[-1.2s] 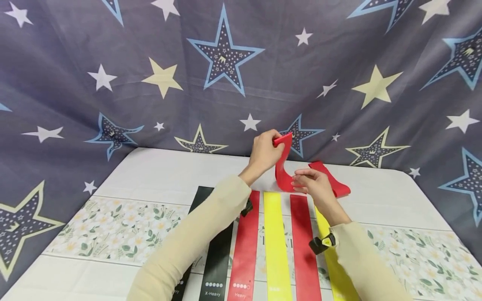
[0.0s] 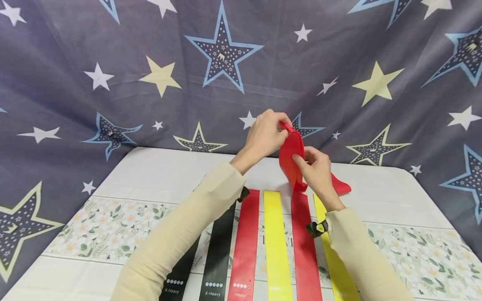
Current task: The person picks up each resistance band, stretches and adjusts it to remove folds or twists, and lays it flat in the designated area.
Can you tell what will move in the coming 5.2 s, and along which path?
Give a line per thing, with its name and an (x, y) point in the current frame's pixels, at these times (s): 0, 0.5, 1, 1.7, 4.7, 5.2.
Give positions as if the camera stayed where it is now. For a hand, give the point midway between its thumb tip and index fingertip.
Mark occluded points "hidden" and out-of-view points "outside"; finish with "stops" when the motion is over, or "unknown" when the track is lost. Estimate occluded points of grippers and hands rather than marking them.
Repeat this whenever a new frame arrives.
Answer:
red resistance band: (291, 160) (289, 154) (276, 153) (273, 177) (366, 251) (364, 251)
left hand: (283, 129) (285, 124) (277, 104) (266, 116) (339, 200) (332, 202)
right hand: (289, 153) (283, 160) (264, 183) (268, 227) unknown

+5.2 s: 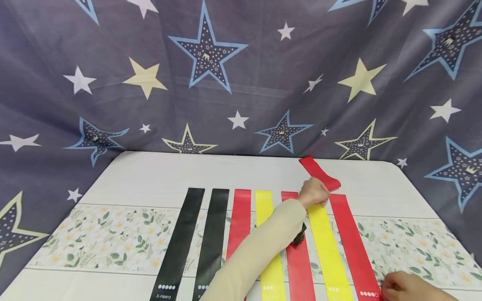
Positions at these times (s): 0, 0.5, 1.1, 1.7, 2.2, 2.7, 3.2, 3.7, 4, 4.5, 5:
red resistance band: (319, 174) (319, 174) (319, 174) (314, 171) (308, 167) (304, 166) (293, 175) (290, 182) (291, 186) (286, 193) (284, 189)
left hand: (322, 198) (315, 195) (309, 195) (303, 188) (302, 168) (298, 158) (291, 168) (286, 189) (288, 200) (278, 218) (248, 215)

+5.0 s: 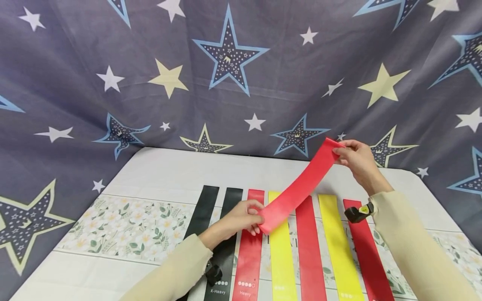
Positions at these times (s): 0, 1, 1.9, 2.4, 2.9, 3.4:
red resistance band: (299, 191) (287, 181) (263, 182) (250, 192) (230, 206) hidden
left hand: (262, 216) (242, 176) (213, 172) (198, 173) (185, 176) unknown
right hand: (329, 147) (328, 172) (310, 193) (291, 206) (266, 231) unknown

